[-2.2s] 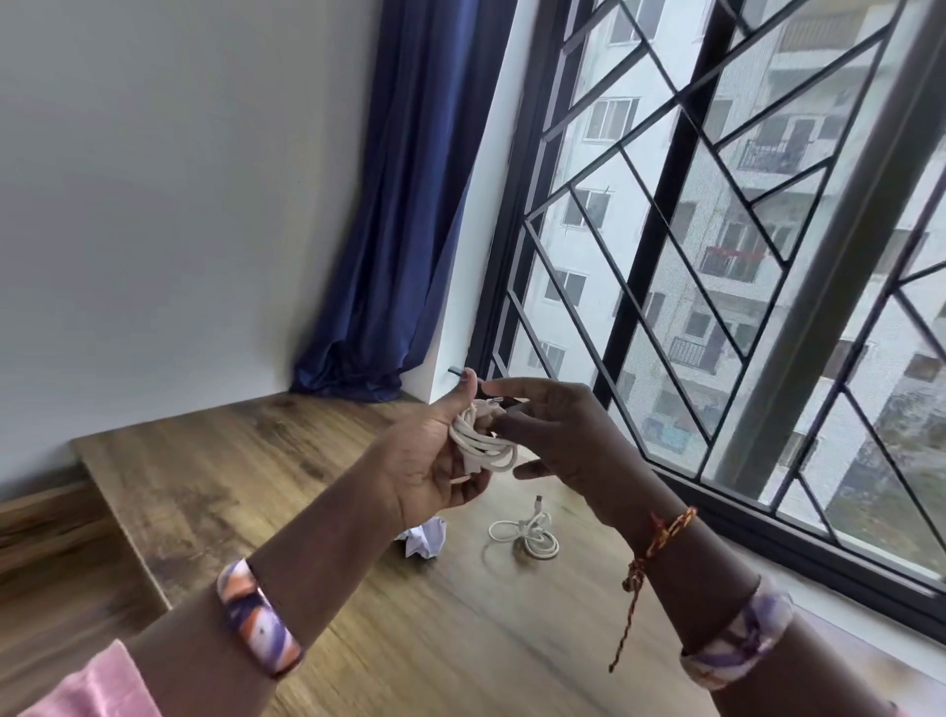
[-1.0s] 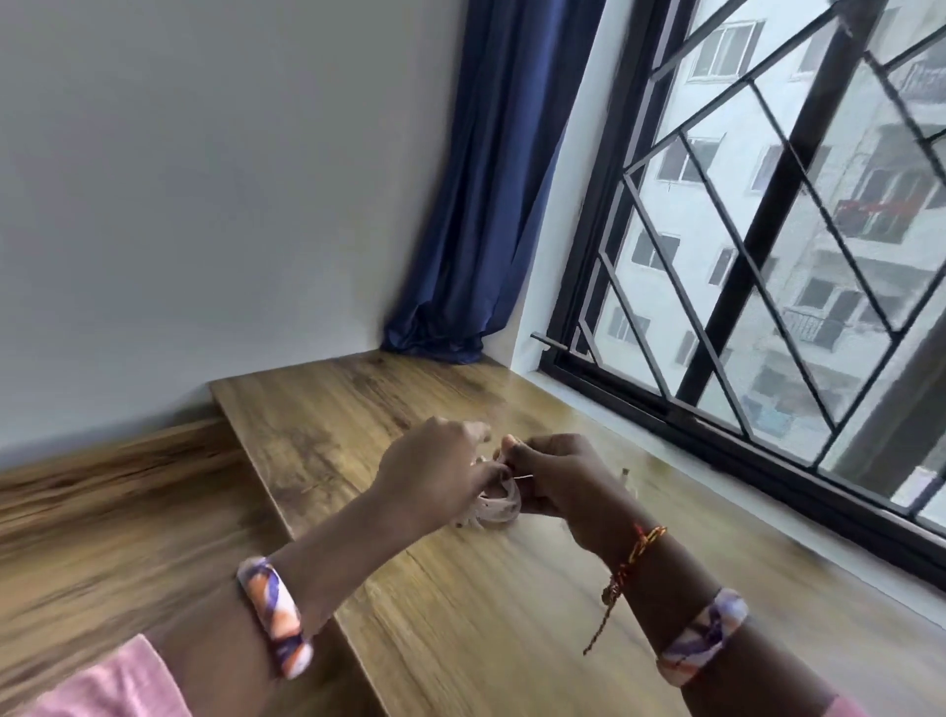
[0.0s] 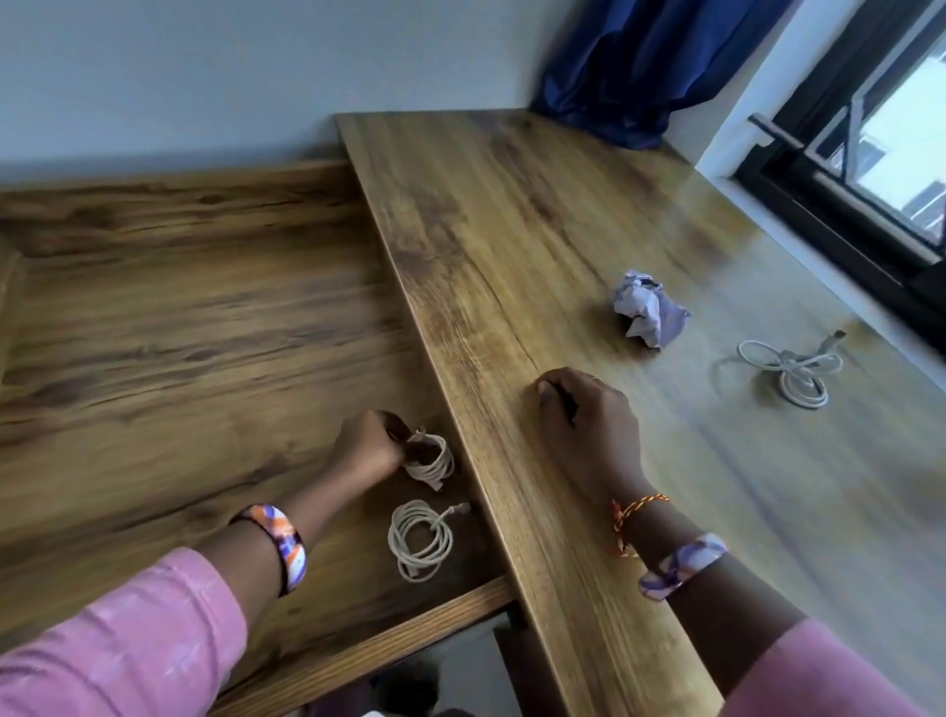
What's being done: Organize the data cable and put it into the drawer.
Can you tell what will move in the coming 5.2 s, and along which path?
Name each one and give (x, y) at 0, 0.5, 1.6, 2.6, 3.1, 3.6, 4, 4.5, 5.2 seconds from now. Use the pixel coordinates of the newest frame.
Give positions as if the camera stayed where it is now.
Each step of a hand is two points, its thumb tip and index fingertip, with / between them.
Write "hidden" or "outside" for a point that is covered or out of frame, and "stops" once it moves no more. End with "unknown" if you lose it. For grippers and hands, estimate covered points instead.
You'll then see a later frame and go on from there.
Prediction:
white data cable: (794, 370) (794, 370) (908, 382) hidden hidden hidden hidden hidden hidden
left hand: (413, 444)/(408, 437) (482, 358)/(479, 365) outside/(929, 327) unknown
right hand: (545, 388)/(535, 386) (560, 382)/(547, 381) (929, 372)/outside unknown

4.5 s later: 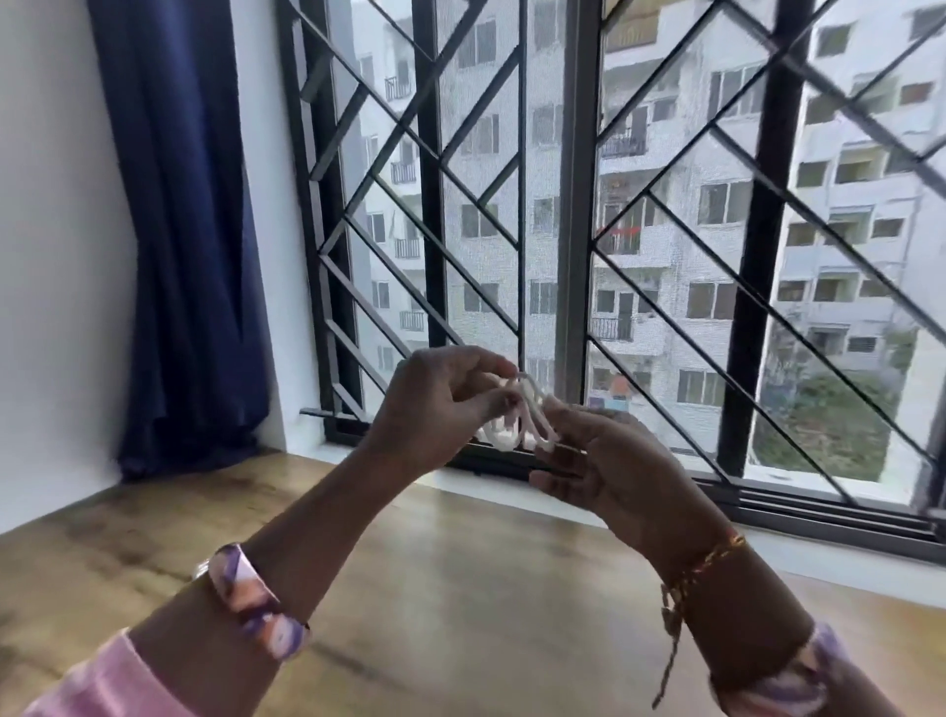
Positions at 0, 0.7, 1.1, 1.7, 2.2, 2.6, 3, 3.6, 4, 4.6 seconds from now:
white data cable: (517, 414) (538, 440) (479, 403) (442, 348) (517, 400) (489, 406) (420, 400) (506, 284) (511, 349) (550, 331)
left hand: (517, 395)/(519, 368) (503, 445)/(517, 428) (427, 394)/(436, 386) (330, 304)/(349, 296) (487, 341)/(466, 357) (489, 395)/(490, 367) (450, 361)/(469, 358) (443, 362)/(469, 365) (556, 344)/(558, 337) (462, 325)/(467, 310)
right hand: (535, 399)/(526, 414) (609, 369)/(607, 377) (689, 367)/(690, 372) (706, 438)/(710, 441) (585, 390)/(580, 378) (500, 401)/(499, 410) (453, 399)/(455, 368) (605, 279)/(604, 279) (555, 327)/(553, 293) (671, 337)/(668, 344)

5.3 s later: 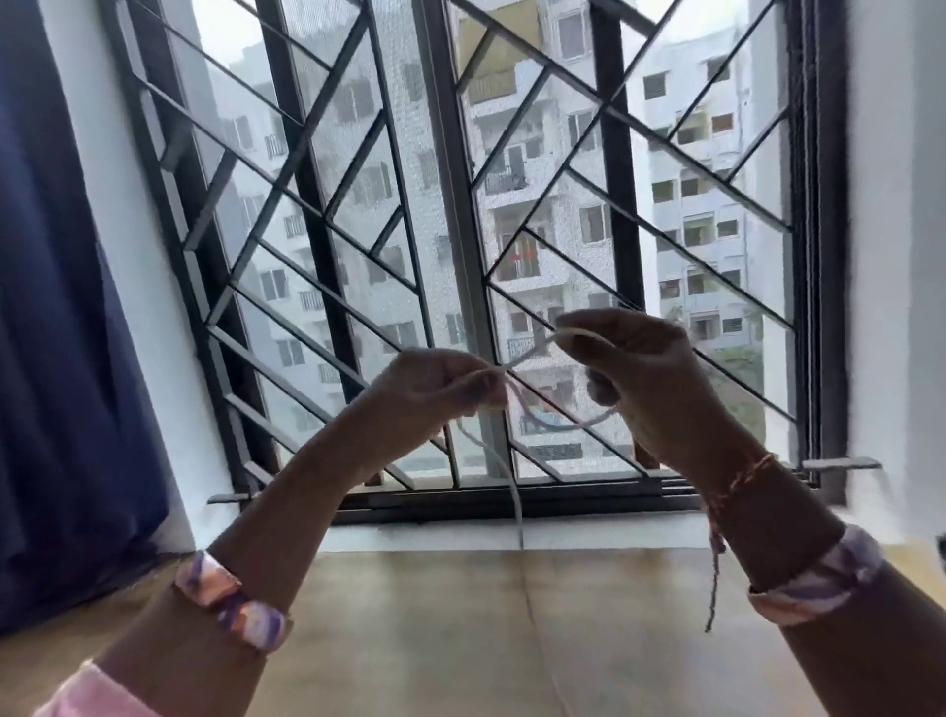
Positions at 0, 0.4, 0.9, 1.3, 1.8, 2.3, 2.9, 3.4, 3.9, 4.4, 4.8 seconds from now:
white data cable: (517, 387) (498, 414) (474, 443) (483, 391) (464, 400) (418, 418) (340, 435) (325, 384) (313, 415) (292, 349) (289, 359)
left hand: (499, 380)/(512, 403) (379, 370)/(396, 393) (444, 476)/(473, 487) (408, 225)/(408, 212) (401, 326)/(395, 321) (372, 379)/(357, 429) (209, 345)/(228, 333) (293, 325)/(289, 373) (274, 369)/(290, 390) (258, 294)/(275, 315) (310, 366)/(305, 379)
right hand: (560, 342)/(552, 327) (527, 427)/(517, 423) (503, 425)/(498, 383) (522, 368)/(516, 362) (495, 451)/(498, 463) (489, 437)/(482, 433) (407, 474)/(388, 492) (455, 395)/(450, 426) (389, 427)/(380, 447) (359, 396)/(363, 457) (351, 421)/(357, 443)

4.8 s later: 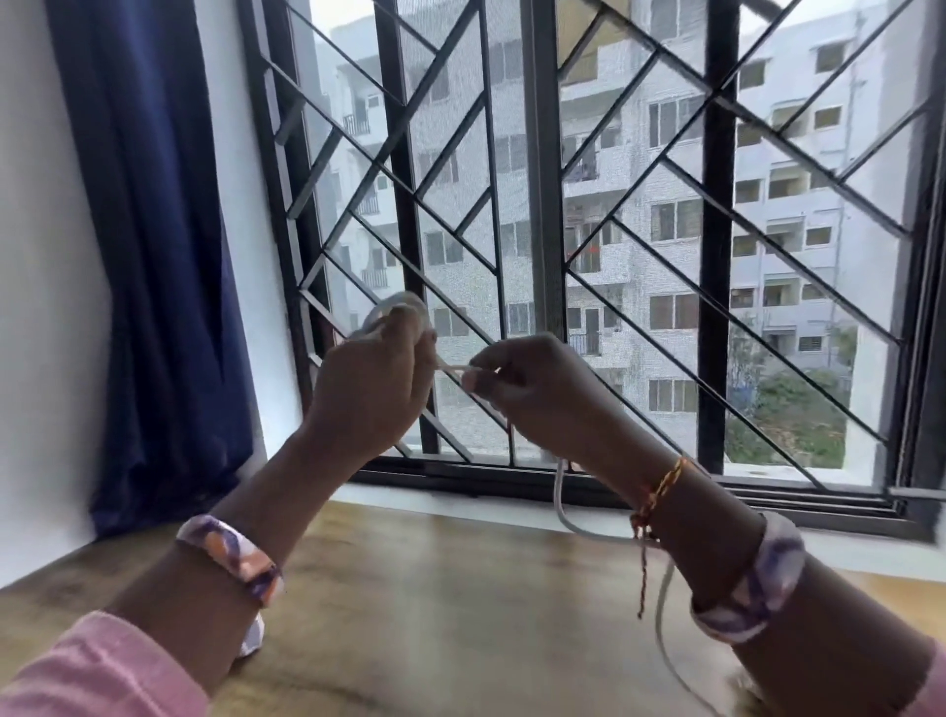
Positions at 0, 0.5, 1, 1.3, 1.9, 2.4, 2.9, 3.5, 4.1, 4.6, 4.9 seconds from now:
white data cable: (411, 316) (441, 329) (376, 390) (431, 467) (415, 425) (432, 447) (427, 454) (420, 439) (379, 454) (303, 483) (289, 488)
left hand: (429, 324)/(417, 337) (422, 269)/(430, 304) (374, 327)/(376, 351) (445, 476)/(394, 504) (415, 359)/(429, 394) (448, 384)/(426, 448) (422, 366)/(487, 441) (458, 430)/(444, 462) (366, 433)/(377, 404) (297, 474)/(302, 484) (291, 482)/(286, 486)
right hand: (458, 377)/(462, 397) (465, 378)/(497, 423) (475, 442)/(475, 455) (504, 442)/(495, 437) (461, 478)/(459, 464) (428, 371)/(401, 371) (426, 522)/(395, 391) (428, 458)/(400, 400) (377, 446)/(349, 451) (304, 485)/(294, 495) (282, 489)/(290, 468)

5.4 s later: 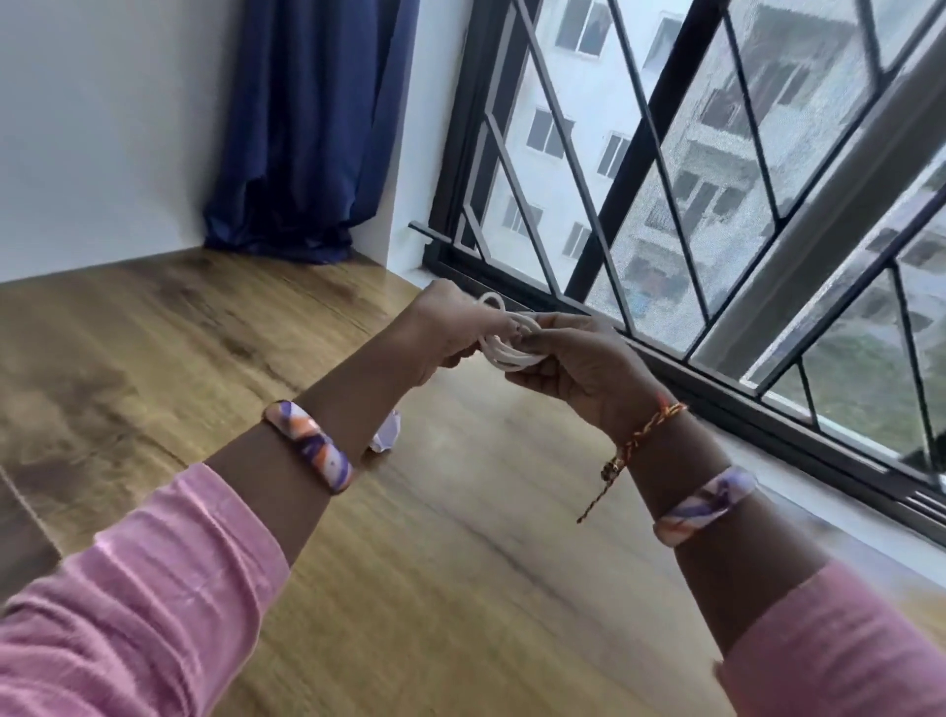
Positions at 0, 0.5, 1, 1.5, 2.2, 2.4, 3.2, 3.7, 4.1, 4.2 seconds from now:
white data cable: (510, 337) (511, 318) (515, 339) (505, 357) (557, 380) (562, 379) (506, 328) (499, 370) (514, 358) (518, 345)
left hand: (521, 328)/(503, 336) (514, 325)/(511, 324) (533, 328)/(502, 348) (518, 299)/(497, 349) (570, 383)/(599, 369) (570, 361)/(576, 343) (504, 314)/(492, 324) (514, 355)/(501, 355) (534, 343)/(522, 346) (540, 338)/(531, 331)
right hand: (506, 337)/(501, 328) (513, 310)/(514, 301) (524, 326)/(517, 363) (501, 344)/(501, 293) (593, 304)/(542, 347) (582, 311)/(534, 341) (502, 364)/(497, 366) (483, 391)/(477, 383) (526, 377)/(498, 372) (528, 369)/(497, 356)

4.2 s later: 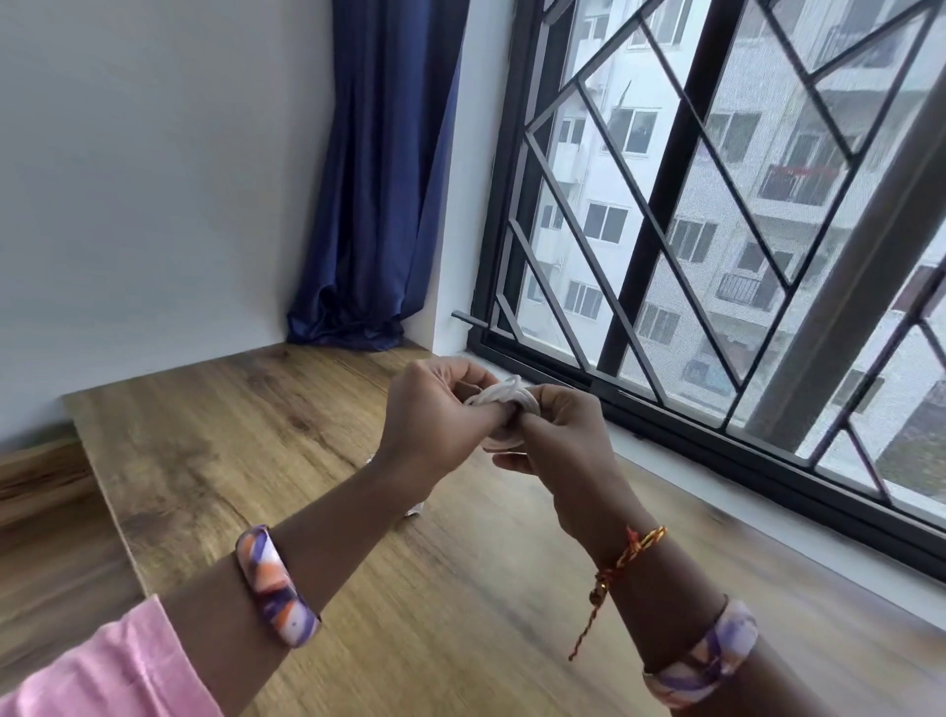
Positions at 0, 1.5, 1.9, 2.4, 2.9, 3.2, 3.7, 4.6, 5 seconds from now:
white data cable: (504, 407) (521, 385) (505, 368) (509, 357) (442, 392) (300, 465) (133, 705) (145, 701) (145, 701)
left hand: (520, 400)/(509, 394) (535, 382)/(519, 376) (546, 367)/(521, 377) (523, 320)/(506, 366) (443, 388)/(416, 407) (280, 457)/(311, 415) (118, 696)/(116, 700) (90, 690)/(66, 679) (297, 645)/(314, 612)
right hand: (517, 429)/(489, 418) (520, 377)/(512, 407) (498, 362)/(521, 346) (532, 321)/(519, 336) (454, 326)/(442, 357) (326, 383)/(316, 415) (152, 612)/(161, 631) (206, 585)/(219, 589) (325, 668)/(313, 649)

